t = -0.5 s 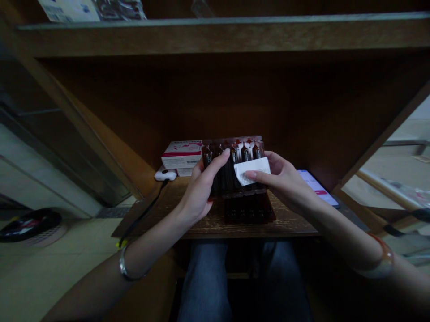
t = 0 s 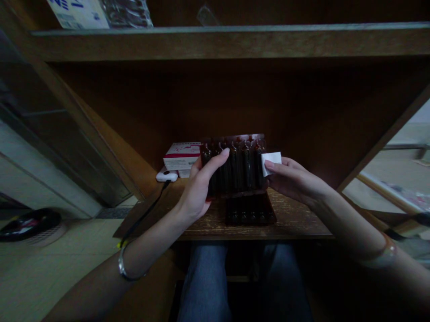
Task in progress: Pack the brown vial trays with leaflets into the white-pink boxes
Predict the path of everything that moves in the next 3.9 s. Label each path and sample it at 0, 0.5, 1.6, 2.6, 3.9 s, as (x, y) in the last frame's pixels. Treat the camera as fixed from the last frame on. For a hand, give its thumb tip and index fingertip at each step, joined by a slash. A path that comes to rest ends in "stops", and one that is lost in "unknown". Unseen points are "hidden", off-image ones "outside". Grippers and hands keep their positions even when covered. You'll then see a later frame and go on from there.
brown vial trays: (234, 165) (235, 168) (231, 162) (236, 170) (273, 150)
folded white leaflet: (271, 164) (264, 164) (271, 147) (261, 177) (291, 156)
white-pink medicine box: (182, 156) (182, 156) (182, 156) (182, 156) (195, 156)
left hand: (230, 149)/(232, 149) (234, 154)/(233, 153) (221, 143)/(228, 148) (231, 154)/(235, 153) (201, 160)/(196, 143)
right hand: (262, 163)/(256, 164) (259, 166)/(254, 164) (276, 141)/(260, 143) (257, 176)/(252, 169) (270, 144)/(271, 142)

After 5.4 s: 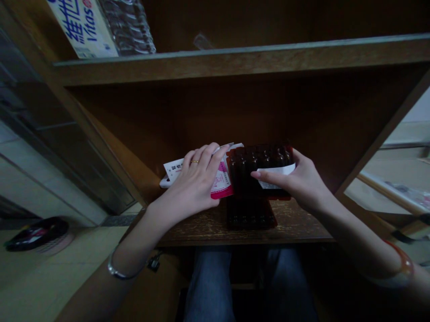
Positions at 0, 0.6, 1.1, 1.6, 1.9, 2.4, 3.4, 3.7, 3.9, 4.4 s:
brown vial trays: (261, 171) (269, 168) (264, 175) (258, 179) (258, 177) (256, 173) (256, 166) (254, 165) (254, 163) (257, 166)
folded white leaflet: (276, 176) (283, 173) (276, 181) (264, 187) (262, 187) (261, 188) (261, 186) (259, 187) (259, 185) (261, 184)
white-pink medicine box: (200, 176) (202, 182) (206, 187) (214, 191) (214, 191) (212, 191) (219, 187) (217, 182) stops
left hand: (219, 193)/(229, 148) (224, 201)/(232, 147) (225, 204)/(241, 154) (236, 210)/(253, 165) (237, 210)/(255, 180) (235, 210)/(247, 182) (238, 205)/(260, 175) (234, 203)/(264, 173) (234, 202)/(264, 171) (235, 204)/(267, 170)
right hand: (252, 176)/(264, 157) (258, 168)/(271, 154) (251, 180)/(263, 162) (245, 186)/(245, 166) (246, 179)/(253, 159) (246, 200)/(253, 146) (256, 187)/(273, 167) (254, 188)/(268, 172) (252, 190)/(260, 172) (257, 192)/(262, 173)

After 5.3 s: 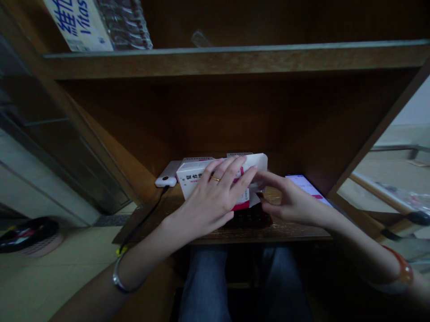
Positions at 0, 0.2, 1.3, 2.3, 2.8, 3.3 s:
white-pink medicine box: (215, 184) (215, 185) (218, 186) (230, 199) (252, 172) (247, 171)
left hand: (234, 205)/(255, 169) (233, 206)/(253, 174) (232, 209)/(255, 181) (246, 223)/(282, 192) (249, 188)/(223, 144) (238, 167)/(232, 152)
right hand: (259, 202)/(242, 181) (263, 194)/(249, 176) (248, 197)/(255, 149) (259, 200)/(262, 165) (268, 169)/(282, 149) (262, 162)/(260, 145)

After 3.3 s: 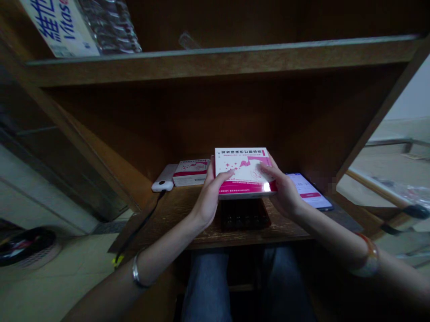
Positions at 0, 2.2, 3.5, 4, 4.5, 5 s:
white-pink medicine box: (243, 173) (240, 155) stops
brown vial trays: (245, 216) (245, 216) (242, 204) (248, 203) (253, 206) (242, 191)
left hand: (233, 169)/(228, 154) (232, 149)/(226, 142) (243, 228)/(227, 180) (239, 228)/(235, 179) (239, 219)/(240, 189) (237, 198)/(232, 188)
right hand: (258, 162)/(256, 145) (251, 142)/(256, 138) (252, 210)/(253, 191) (254, 204)/(261, 184) (267, 188)/(264, 176) (253, 206)/(253, 191)

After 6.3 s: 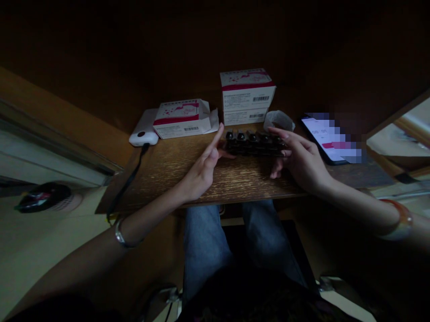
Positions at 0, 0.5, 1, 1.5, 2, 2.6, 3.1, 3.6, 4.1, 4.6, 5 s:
brown vial trays: (254, 143) (252, 136) (252, 137) (251, 138) (259, 145) (252, 146) (242, 158) (243, 166) (262, 155) (263, 139) (251, 151)
right hand: (281, 134)/(268, 127) (270, 146)/(267, 138) (262, 151)/(267, 145) (263, 149)/(270, 142) (275, 136)/(276, 132) (288, 140)/(253, 149) (271, 157)/(283, 179) (265, 167)/(278, 126) (262, 178)/(267, 152) (264, 156)/(268, 145) (256, 165)/(256, 142)

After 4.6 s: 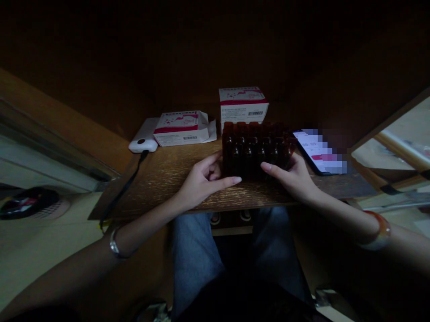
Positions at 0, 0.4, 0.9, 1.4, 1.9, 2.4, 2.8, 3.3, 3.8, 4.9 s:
brown vial trays: (257, 150) (246, 161) (242, 165) (237, 164) (226, 155) (228, 155) (225, 152) (217, 147) (225, 151) (234, 163)
folded white leaflet: (272, 132) (272, 132) (272, 132) (272, 132) (263, 134) (258, 127) (274, 138) (256, 152) (279, 137) (251, 171)
left hand: (240, 180)/(234, 157) (236, 179)/(228, 153) (241, 186)/(233, 160) (238, 182)/(228, 157) (224, 165)/(223, 155) (223, 166)/(223, 156) (221, 163)/(221, 157) (207, 159)/(212, 154) (220, 162)/(221, 155) (236, 184)/(228, 156)
right hand: (257, 166)/(262, 156) (250, 174)/(251, 153) (245, 184)/(253, 137) (247, 187)/(251, 138) (274, 135)/(258, 128) (266, 125)/(267, 127) (266, 142)/(270, 146) (260, 150)/(268, 154) (274, 132)/(264, 137) (230, 179)/(232, 156)

